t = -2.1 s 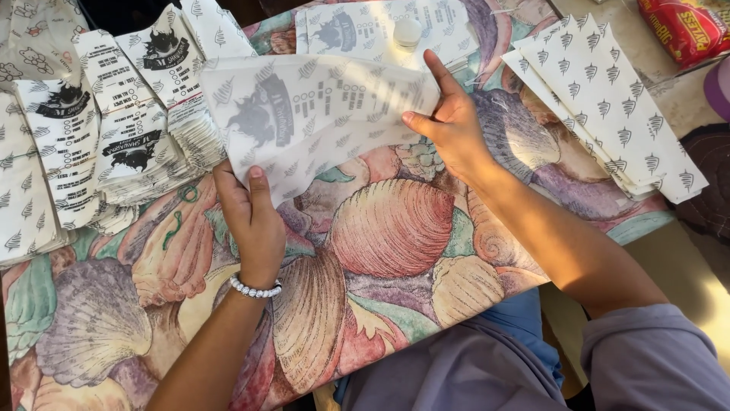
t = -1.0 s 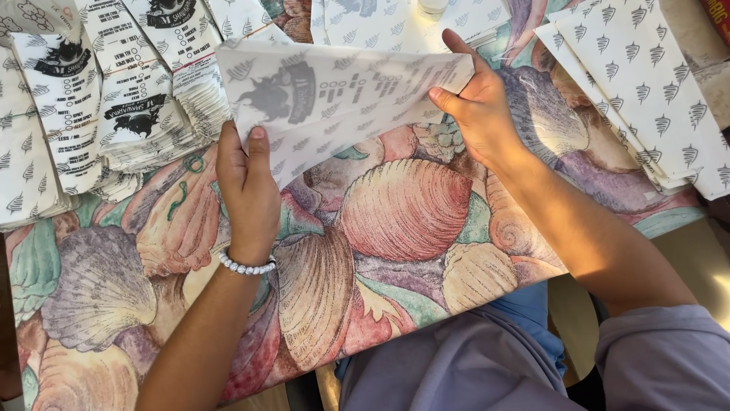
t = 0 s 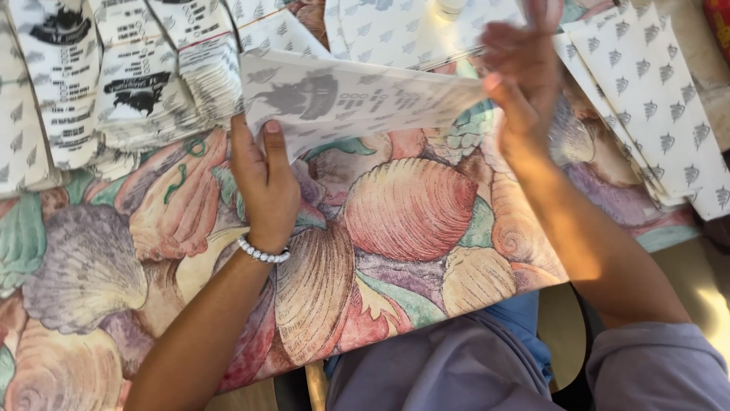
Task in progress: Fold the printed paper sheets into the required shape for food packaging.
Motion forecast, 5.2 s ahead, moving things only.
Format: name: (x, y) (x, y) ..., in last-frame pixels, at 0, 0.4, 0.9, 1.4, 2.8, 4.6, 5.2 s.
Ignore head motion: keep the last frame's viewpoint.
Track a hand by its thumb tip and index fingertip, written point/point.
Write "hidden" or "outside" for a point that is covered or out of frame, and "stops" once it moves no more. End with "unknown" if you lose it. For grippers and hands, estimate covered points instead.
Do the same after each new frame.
white printed wrapper sheets: (348, 97) (341, 106) (363, 161) (400, 228) (411, 233) (407, 214) (404, 222)
left hand: (272, 122)/(275, 110) (271, 132)/(272, 118) (301, 189)/(306, 190) (325, 182)/(329, 175) (326, 194)/(333, 191) (425, 236)/(446, 261) (345, 193)/(352, 161)
right hand: (488, 75)/outside (402, 89)/(409, 65) (405, 87)/(410, 92) (381, 158)/(377, 153) (413, 174)/(380, 178) (400, 166)/(366, 167) (398, 160)/(375, 170)

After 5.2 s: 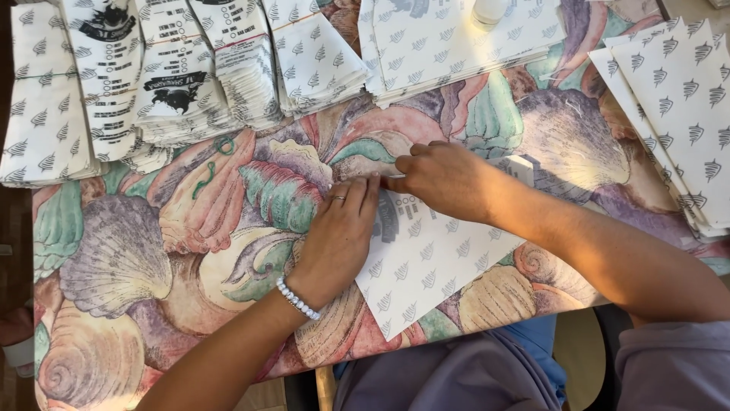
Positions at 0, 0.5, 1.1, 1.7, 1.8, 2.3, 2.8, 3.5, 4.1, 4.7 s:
white printed wrapper sheets: (424, 243) (435, 236) (434, 240) (439, 243) (439, 242) (433, 239) (433, 243) (426, 242) (432, 243) (429, 236)
left hand: (367, 211)/(377, 179) (368, 212)/(377, 176) (368, 213)/(394, 174) (375, 215)/(398, 177) (378, 215)/(398, 179) (383, 213)/(405, 174) (392, 206)/(415, 178) (382, 198)/(400, 178) (400, 209)/(397, 169) (383, 208)/(386, 167)
right hand: (423, 180)/(399, 188) (506, 154)/(466, 157) (506, 171)/(445, 168) (495, 180)/(477, 173) (490, 181)/(484, 179) (492, 177)/(486, 177) (492, 183)/(473, 173) (447, 191)/(436, 178) (427, 184)/(415, 176) (420, 178)/(413, 177)

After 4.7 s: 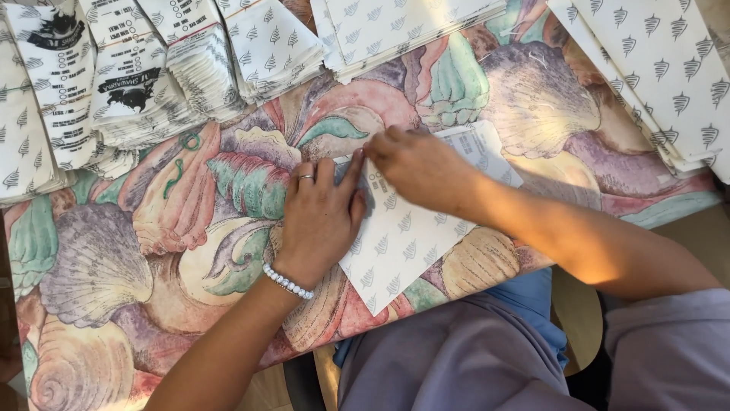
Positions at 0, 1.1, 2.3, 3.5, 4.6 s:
white printed wrapper sheets: (411, 217) (413, 205) (419, 72) (465, 211) (508, 208)
left hand: (361, 194)/(359, 153) (427, 153)/(414, 138) (395, 136)/(382, 114) (381, 192)/(379, 196) (412, 258)/(418, 249)
right hand: (395, 160)/(389, 161) (522, 128)/(540, 89) (503, 84)/(523, 12) (467, 150)/(455, 143) (457, 286)/(444, 266)

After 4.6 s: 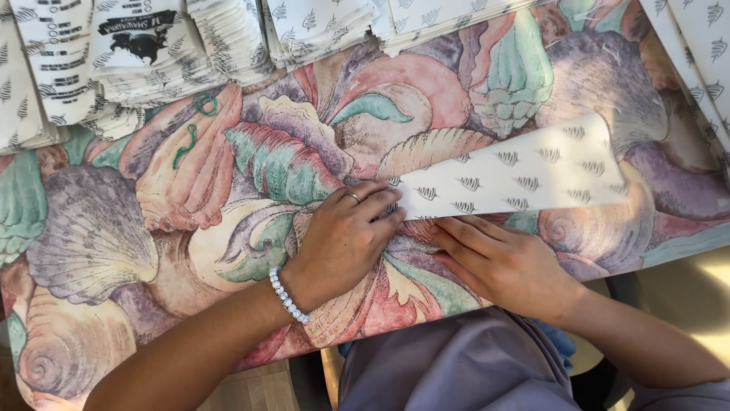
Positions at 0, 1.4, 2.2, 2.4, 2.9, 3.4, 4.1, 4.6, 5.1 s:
white printed wrapper sheets: (502, 179) (492, 170) (497, 168) (495, 170) (491, 171) (491, 167) (493, 168) (489, 168) (487, 167)
left hand: (398, 222)/(405, 213) (394, 225)/(404, 221) (398, 235)/(417, 217) (395, 233)/(428, 212) (402, 236)/(425, 210) (400, 238)/(423, 212) (403, 233)/(425, 209) (388, 224)/(413, 201) (372, 230)/(405, 200)
right hand: (440, 254)/(430, 232) (462, 214)/(460, 211) (487, 218)/(480, 204) (486, 217)/(478, 209) (546, 202)/(531, 198) (553, 198)/(540, 199) (547, 202)/(540, 197) (537, 204)/(538, 203) (549, 198)/(540, 192)

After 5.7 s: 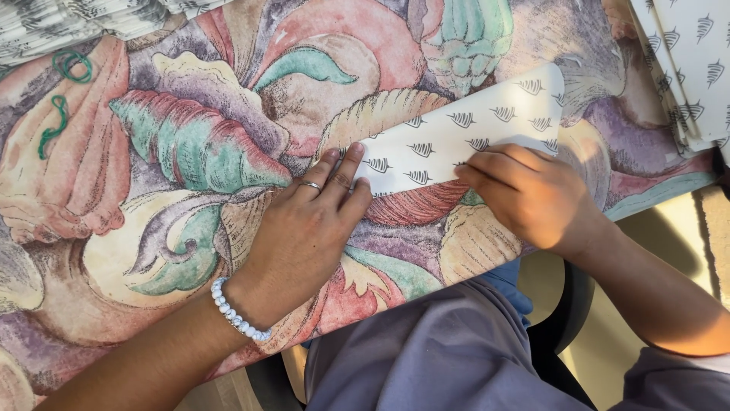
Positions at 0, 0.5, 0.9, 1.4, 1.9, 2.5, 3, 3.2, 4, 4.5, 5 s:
white printed wrapper sheets: (451, 137) (450, 138) (451, 142) (446, 131) (447, 136) (432, 129) (429, 128) (430, 127) (437, 140) (438, 132) (453, 141)
left hand: (334, 211)/(360, 186) (325, 210)/(360, 186) (328, 212)/(359, 190) (338, 210)/(356, 192) (331, 212)/(393, 178) (330, 202)/(382, 180) (344, 186)/(367, 188) (341, 188)/(370, 188) (376, 191)/(380, 184) (367, 192)/(378, 184) (402, 133)/(405, 107)
right hand: (480, 180)/(461, 169) (492, 179)/(474, 170) (500, 183)/(487, 172) (398, 165)/(377, 140) (547, 78)/(519, 87) (508, 162)/(487, 155) (499, 165)/(493, 164) (506, 169)/(490, 163) (572, 88)/(517, 69) (510, 94)/(473, 98) (545, 97)/(536, 64)

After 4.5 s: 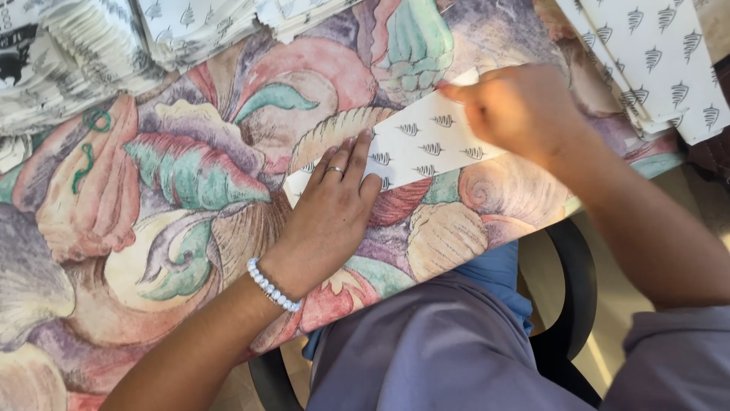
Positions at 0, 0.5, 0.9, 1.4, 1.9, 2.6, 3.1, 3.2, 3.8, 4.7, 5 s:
white printed wrapper sheets: (413, 139) (426, 145) (583, 40) (644, 68) stops
white printed wrapper sheets: hidden outside outside outside outside outside outside outside outside (232, 23) (179, 42)
left hand: (357, 199)/(367, 191) (385, 145)/(385, 121) (535, 58)/(525, 67) outside (265, 4)/(262, 0) (309, 46)/(312, 53) (297, 65)/(304, 65) (287, 62)/(301, 72) (310, 25)/outside (180, 60)/(164, 30) (149, 94)/(124, 63)
right hand: (477, 100)/(449, 108) (513, 99)/(500, 72) (618, 56)/(714, 6) (428, 29)/outside (333, 43)/(336, 37) (328, 55)/(319, 39) outside outside (340, 22)/outside outside (367, 33)/outside

